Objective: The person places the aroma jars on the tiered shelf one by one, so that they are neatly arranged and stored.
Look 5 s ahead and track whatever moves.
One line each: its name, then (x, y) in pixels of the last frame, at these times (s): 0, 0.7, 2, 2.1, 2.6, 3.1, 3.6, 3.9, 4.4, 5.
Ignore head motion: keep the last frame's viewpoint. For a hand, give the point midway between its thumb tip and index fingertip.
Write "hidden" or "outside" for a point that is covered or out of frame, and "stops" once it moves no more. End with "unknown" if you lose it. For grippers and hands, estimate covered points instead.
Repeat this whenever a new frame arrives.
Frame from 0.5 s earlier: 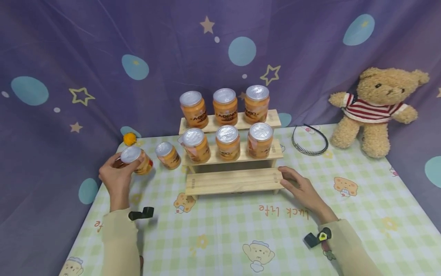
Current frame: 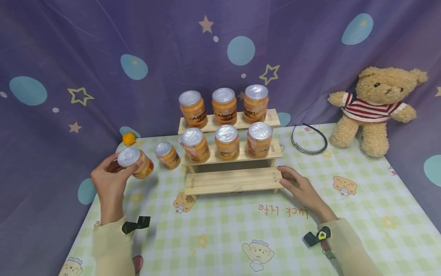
orange aroma jar with foil lid: (136, 163) (146, 170) (210, 176) (215, 177) (236, 177) (245, 175) stops
left hand: (128, 158) (137, 165) (207, 173) (212, 173) (234, 172) (243, 170) (242, 168) (233, 169) (191, 164) (146, 151)

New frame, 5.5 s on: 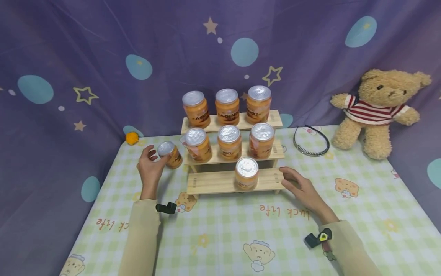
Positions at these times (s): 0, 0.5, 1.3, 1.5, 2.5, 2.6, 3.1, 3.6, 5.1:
orange aroma jar with foil lid: (170, 155) (170, 155) (170, 155) (170, 156) (158, 160) (157, 162) (162, 167) (184, 172) (216, 175)
left hand: (157, 150) (161, 150) (162, 150) (161, 150) (149, 155) (149, 156) (153, 162) (177, 167) (213, 170)

